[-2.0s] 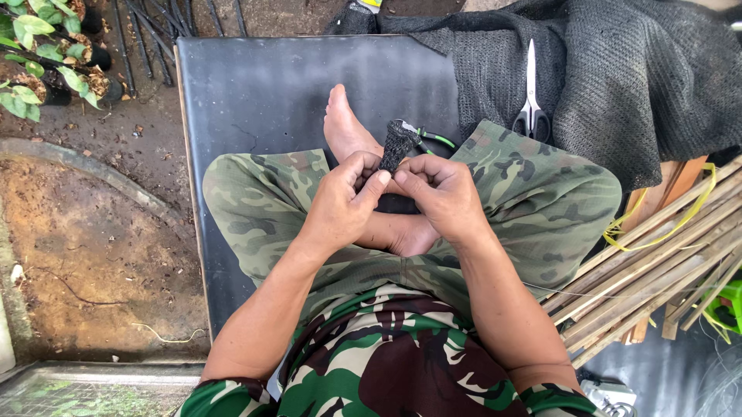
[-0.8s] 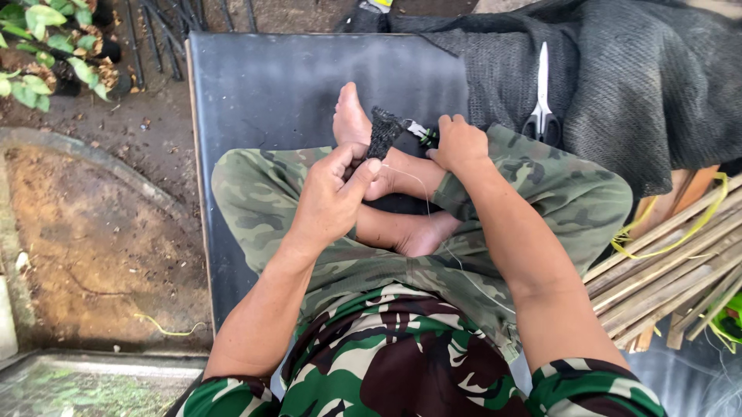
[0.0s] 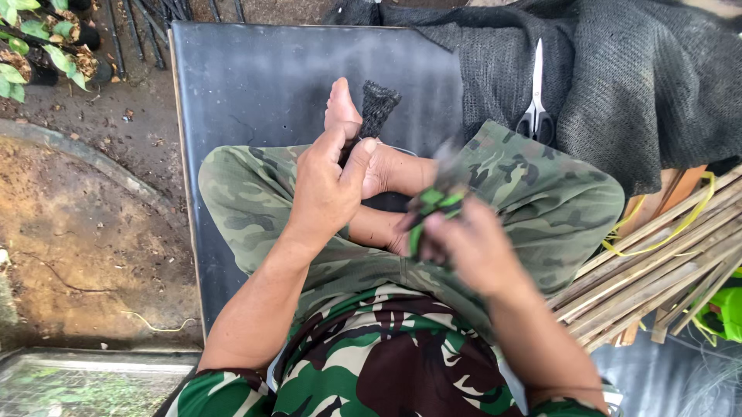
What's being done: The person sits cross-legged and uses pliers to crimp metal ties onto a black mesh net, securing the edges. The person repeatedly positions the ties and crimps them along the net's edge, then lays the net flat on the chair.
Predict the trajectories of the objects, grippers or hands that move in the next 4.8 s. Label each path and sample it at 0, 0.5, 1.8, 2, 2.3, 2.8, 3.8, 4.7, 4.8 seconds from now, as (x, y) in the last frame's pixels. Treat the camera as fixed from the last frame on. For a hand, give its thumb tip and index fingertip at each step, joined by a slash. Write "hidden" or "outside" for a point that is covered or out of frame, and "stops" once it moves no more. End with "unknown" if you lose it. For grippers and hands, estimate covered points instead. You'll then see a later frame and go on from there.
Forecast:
green and black pliers: (435, 204) (394, 195) (388, 193) (388, 193) (390, 193) (388, 191) (384, 177) (376, 190) (373, 194)
black mesh-wrapped stick: (373, 116) (376, 118) (378, 121) (378, 121) (382, 123) (365, 114) (359, 117) stops
long thin metal wire: (474, 260) (483, 267) (483, 262) (483, 259) (486, 255) (481, 257) (533, 213) stops
left hand: (368, 145)/(361, 138) (375, 141)/(363, 130) (374, 148)/(363, 140) (376, 149)/(364, 140) (378, 149)/(367, 140) (362, 138)/(361, 131) (359, 138)/(366, 144) (356, 143)/(363, 133) (350, 144)/(349, 141)
right hand: (432, 219)/(418, 210) (386, 208)/(393, 204) (381, 204)/(377, 211) (380, 202)/(367, 208) (382, 201)/(370, 213) (382, 198)/(371, 204) (372, 184)/(387, 156) (367, 196)/(366, 212) (370, 203)/(363, 221)

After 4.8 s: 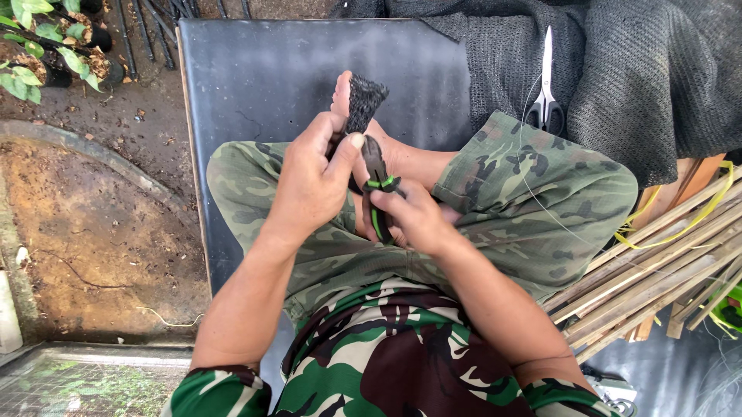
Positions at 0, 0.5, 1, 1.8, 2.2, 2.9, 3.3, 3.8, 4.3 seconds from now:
green and black pliers: (378, 185) (392, 200) (399, 194) (399, 203) (388, 192) (397, 205) (402, 194) (403, 200) (395, 196)
black mesh-wrapped stick: (362, 111) (365, 143) (367, 145) (375, 149) (374, 136) (379, 141) (382, 142) (388, 149) (387, 134)
left hand: (355, 135)/(354, 132) (353, 162)/(343, 156) (356, 165)/(351, 159) (362, 167)/(364, 175) (362, 157)/(366, 165) (368, 159)/(366, 167) (366, 159)/(369, 168) (373, 164)/(377, 168) (374, 155)/(376, 163)
right hand: (375, 195)/(368, 213) (385, 239)/(386, 207) (399, 215)/(409, 169) (392, 234)/(399, 222) (390, 216)/(381, 198) (390, 240)/(396, 216) (406, 215)/(413, 181) (395, 222)/(403, 219) (384, 215)/(391, 184)

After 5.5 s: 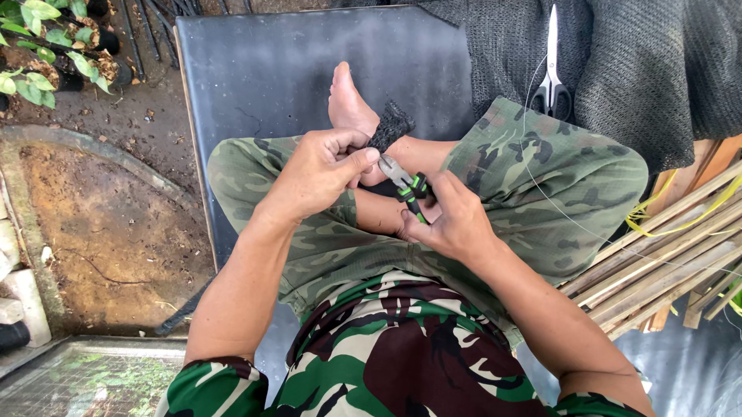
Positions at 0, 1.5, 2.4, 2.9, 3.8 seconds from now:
green and black pliers: (409, 189) (410, 202) (412, 196) (412, 197) (397, 202)
left hand: (374, 155)/(377, 158) (384, 158)/(381, 174) (383, 152)/(387, 167) (388, 156)/(392, 165) (377, 158)/(385, 164)
right hand: (407, 213)/(423, 179) (397, 232)/(406, 215) (406, 216)/(408, 198) (407, 222)/(405, 209) (394, 227)/(373, 202)

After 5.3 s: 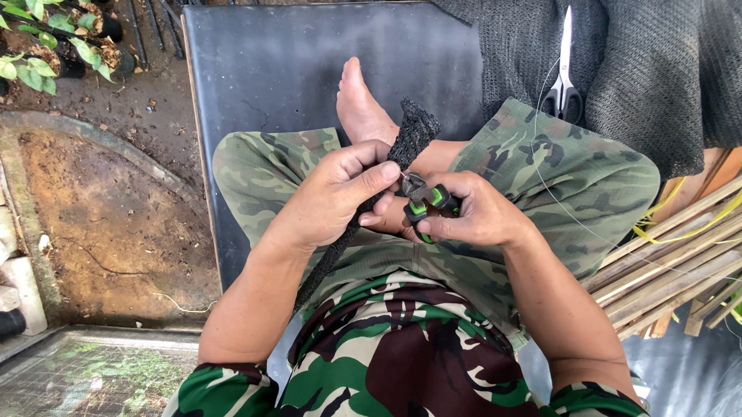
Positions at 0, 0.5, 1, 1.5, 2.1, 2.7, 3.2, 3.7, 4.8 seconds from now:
green and black pliers: (424, 202) (428, 199) (423, 203) (407, 212) (395, 200) (417, 182) (406, 179) (405, 177) (402, 199)
black mesh-wrapped stick: (406, 147) (409, 148) (410, 146) (396, 137) (379, 130) (384, 122) (386, 115) (387, 114) (391, 127)
left hand: (393, 167)/(398, 181) (395, 170)/(402, 182) (396, 170)/(403, 180) (386, 163)/(385, 162) (369, 154)/(368, 150) (372, 147)/(379, 148) (374, 142)/(381, 145) (383, 142)/(380, 141) (377, 153)/(382, 149)
right hand: (422, 229)/(428, 215) (433, 223)/(426, 205) (423, 226)/(419, 214) (403, 244)/(393, 220) (414, 199)/(380, 202) (408, 196)/(400, 169) (393, 190)/(409, 150) (390, 188)/(404, 151) (401, 212)/(387, 197)

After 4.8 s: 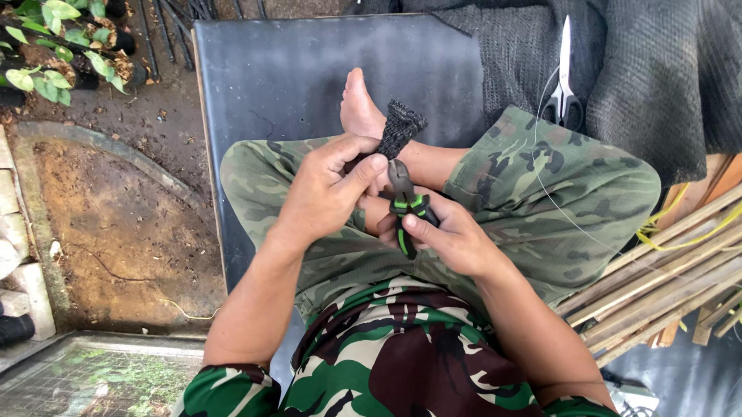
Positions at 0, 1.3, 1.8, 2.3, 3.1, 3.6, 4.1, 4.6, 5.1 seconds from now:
green and black pliers: (406, 205) (407, 188) (406, 190) (431, 190) (427, 184) (421, 174) (432, 179) (440, 117) (464, 130)
black mesh-wrapped stick: (395, 136) (403, 127) (411, 132) (365, 186) (362, 218) (359, 218) (354, 215) (350, 193) (372, 183)
left hand: (382, 160)/(387, 157) (389, 154)/(391, 152) (394, 156)/(383, 159) (380, 152)/(385, 149) (386, 149)/(396, 145) (387, 145)/(394, 146) (383, 142)/(395, 136) (383, 93)/(390, 71) (426, 61)/(417, 40)
right hand: (405, 219)/(391, 203) (390, 196)/(399, 163) (385, 204)/(392, 170) (415, 213)/(416, 160) (421, 200)/(437, 159) (419, 194)/(432, 151) (420, 182)/(438, 143) (447, 139)/(456, 110) (410, 123)/(374, 143)

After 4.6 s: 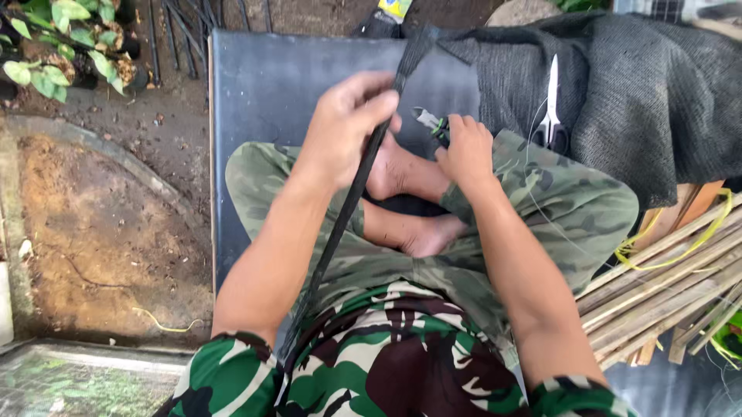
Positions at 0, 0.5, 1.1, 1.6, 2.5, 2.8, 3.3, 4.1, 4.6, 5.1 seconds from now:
green and black pliers: (438, 127) (472, 133) stops
black mesh-wrapped stick: (354, 195) (375, 186) (445, 166) (430, 170) (429, 172) (426, 173) (415, 187) (389, 158) (389, 156) (383, 164)
long thin metal wire: (547, 219) (547, 219) (547, 219) (547, 219) (547, 219) (547, 219) (547, 219) (527, 128) (518, 93) hidden
left hand: (391, 101)/(396, 81) (431, 73)/(423, 54) (394, 225)/(391, 219) (390, 221)/(386, 228) (395, 209)/(386, 211) (397, 214)/(396, 216) (397, 204)/(399, 207) (387, 158)/(385, 162) (390, 150)/(388, 154) (385, 147)/(397, 143)
right hand: (441, 150)/(450, 123) (413, 131)/(377, 148) (488, 99)/(468, 150) (454, 126)/(445, 176) (452, 113)/(446, 162) (450, 112)/(444, 161) (432, 126)/(432, 166) (532, 109)/(550, 105) (513, 100)/(513, 81) (437, 191)/(430, 170)

